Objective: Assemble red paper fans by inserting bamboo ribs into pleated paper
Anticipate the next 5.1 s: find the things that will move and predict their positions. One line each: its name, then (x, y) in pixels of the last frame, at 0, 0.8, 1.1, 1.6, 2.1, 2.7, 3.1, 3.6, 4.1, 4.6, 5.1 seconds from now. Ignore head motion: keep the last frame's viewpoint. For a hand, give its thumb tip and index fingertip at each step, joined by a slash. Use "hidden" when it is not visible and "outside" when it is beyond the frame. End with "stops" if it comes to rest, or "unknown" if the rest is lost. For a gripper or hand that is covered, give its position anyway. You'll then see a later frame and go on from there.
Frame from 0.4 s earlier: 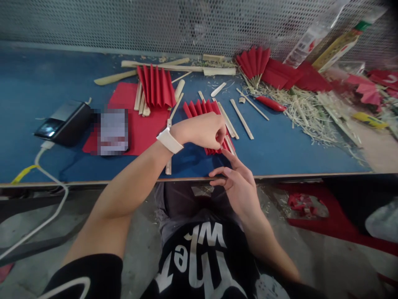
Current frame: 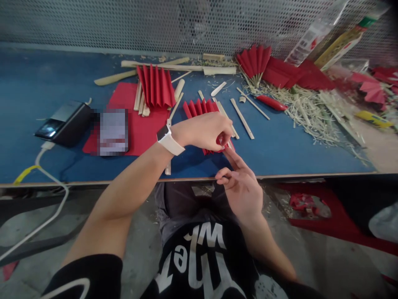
left hand: (218, 143)/(217, 148) (222, 143)/(217, 151) (221, 142)/(216, 149) (219, 146)/(212, 148) (218, 146)/(212, 148) (217, 144)/(212, 149) (216, 146)/(213, 150) (183, 111)/(179, 110) (145, 117)/(99, 104) (138, 117)/(97, 94) (220, 147)/(217, 153)
right hand: (226, 170)/(220, 147) (222, 171)/(223, 139) (222, 170)/(222, 142) (222, 171)/(228, 143) (221, 172)/(227, 147) (220, 170)/(226, 148) (220, 171)/(227, 149) (223, 171)/(229, 148) (223, 171)/(228, 149) (221, 172)/(229, 148) (221, 170)/(225, 150)

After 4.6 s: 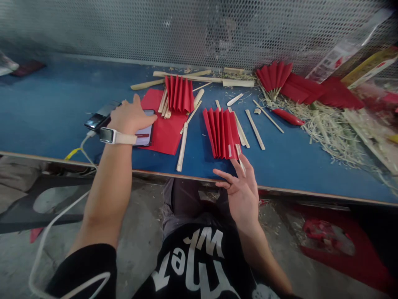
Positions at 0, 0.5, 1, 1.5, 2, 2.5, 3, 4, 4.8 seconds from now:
left hand: (161, 118)/(132, 96) (229, 153)/(226, 159) (225, 149)/(225, 156) (226, 152)/(224, 157) (226, 153)/(222, 158) (225, 153)/(222, 158) (226, 152)/(223, 158) (224, 151)/(221, 157) (222, 147)/(220, 148)
right hand: (228, 175)/(238, 155) (228, 174)/(234, 156) (228, 175)/(233, 158) (227, 175)/(231, 157) (224, 176)/(234, 156) (224, 176)/(233, 157) (224, 175)/(233, 156) (225, 175)/(232, 156) (221, 175)/(229, 153)

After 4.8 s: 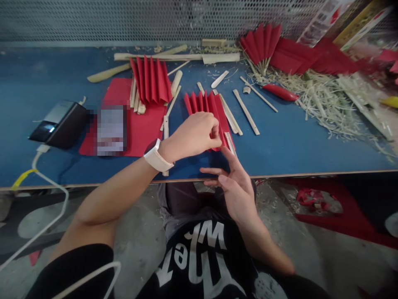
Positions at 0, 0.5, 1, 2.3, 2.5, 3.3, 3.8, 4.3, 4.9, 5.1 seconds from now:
flat bamboo rib: (232, 147) (232, 147) (244, 163) stops
flat bamboo rib: (226, 112) (226, 112) (226, 112) (239, 110) (242, 91) (259, 125) (226, 163) (230, 166) stops
small white tape backing scrap: hidden (219, 134) (200, 191) hidden hidden hidden hidden hidden hidden hidden
left hand: (212, 139)/(210, 142) (212, 126)/(210, 131) (215, 191)/(207, 198) (223, 149)/(234, 146) (225, 125)/(233, 117) (234, 113)/(220, 116) (221, 134)/(222, 135) (220, 133)/(218, 136) (218, 137)/(215, 138) (215, 135)/(214, 138)
right hand: (215, 173)/(220, 146) (216, 177)/(223, 151) (275, 173)/(282, 164) (239, 113)/(238, 110) (239, 99)/(237, 96) (247, 128)/(247, 129) (231, 191)/(218, 178) (234, 191)/(240, 193) (234, 196)/(236, 197) (234, 196)/(236, 198)

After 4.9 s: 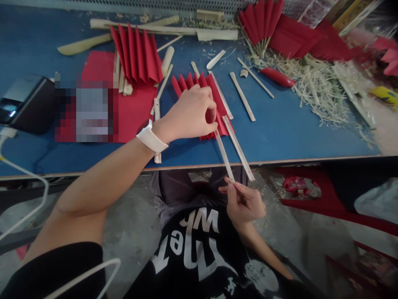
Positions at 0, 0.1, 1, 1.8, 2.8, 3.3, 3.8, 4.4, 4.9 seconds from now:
flat bamboo rib: (224, 154) (224, 153) (224, 155) (225, 155) (226, 153) (232, 152) (239, 148) (236, 148) (230, 154)
left hand: (212, 123)/(210, 124) (210, 122)/(209, 124) (208, 119)/(222, 124) (212, 124)/(218, 130) (204, 92)/(221, 85) (203, 96)/(217, 88) (213, 114)/(215, 117) (214, 115)/(220, 113) (216, 112)/(219, 113)
right hand: (228, 182)/(230, 184) (228, 182)/(229, 184) (231, 181)/(230, 187) (231, 179)/(232, 184) (217, 126)/(223, 129) (223, 125)/(222, 130) (225, 122)/(220, 109) (221, 123)/(219, 109) (219, 129)/(219, 115)

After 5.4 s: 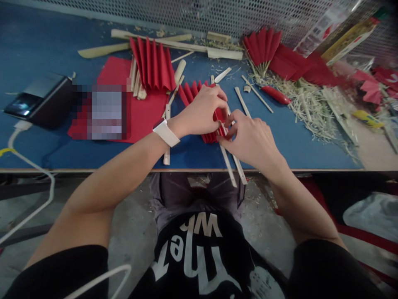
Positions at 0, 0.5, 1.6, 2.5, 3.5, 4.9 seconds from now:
pleated red paper sheet: (204, 113) (210, 112) (230, 104) (233, 110) stops
flat bamboo rib: (236, 159) (234, 154) (245, 151) stops
red paper folding fan with bamboo ribs: hidden hidden (309, 100) hidden outside outside
left hand: (218, 124)/(224, 123) (198, 99)/(200, 96) (201, 111)/(210, 99) (200, 106)/(210, 97) (230, 75)/(219, 75) (227, 80)/(229, 81)
right hand: (221, 137)/(224, 128) (228, 134)/(236, 135) (237, 133)/(241, 133) unknown

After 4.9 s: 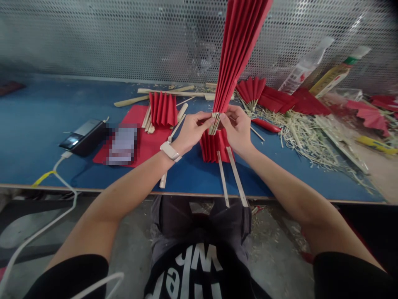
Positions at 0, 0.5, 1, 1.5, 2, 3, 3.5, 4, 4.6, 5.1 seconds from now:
red paper folding fan with bamboo ribs: (236, 48) (238, 45) (247, 53) (241, 43) (234, 48) (219, 49) (242, 54) (243, 49) (235, 56) (227, 53)
left hand: (216, 118)/(220, 118) (218, 117)/(218, 118) (224, 118)/(214, 121) (220, 116)/(209, 121) (215, 113)/(207, 120) (216, 111)/(207, 111) (220, 119)/(216, 112) (219, 116)/(212, 111) (215, 110)/(207, 112) (208, 108)/(204, 108)
right hand: (218, 110)/(218, 109) (219, 110)/(219, 108) (213, 120)/(216, 118) (216, 120)/(217, 120) (216, 117)/(215, 115) (212, 118)/(215, 116) (216, 118)/(218, 115) (220, 116)/(218, 111) (221, 115)/(219, 111) (226, 110)/(219, 106)

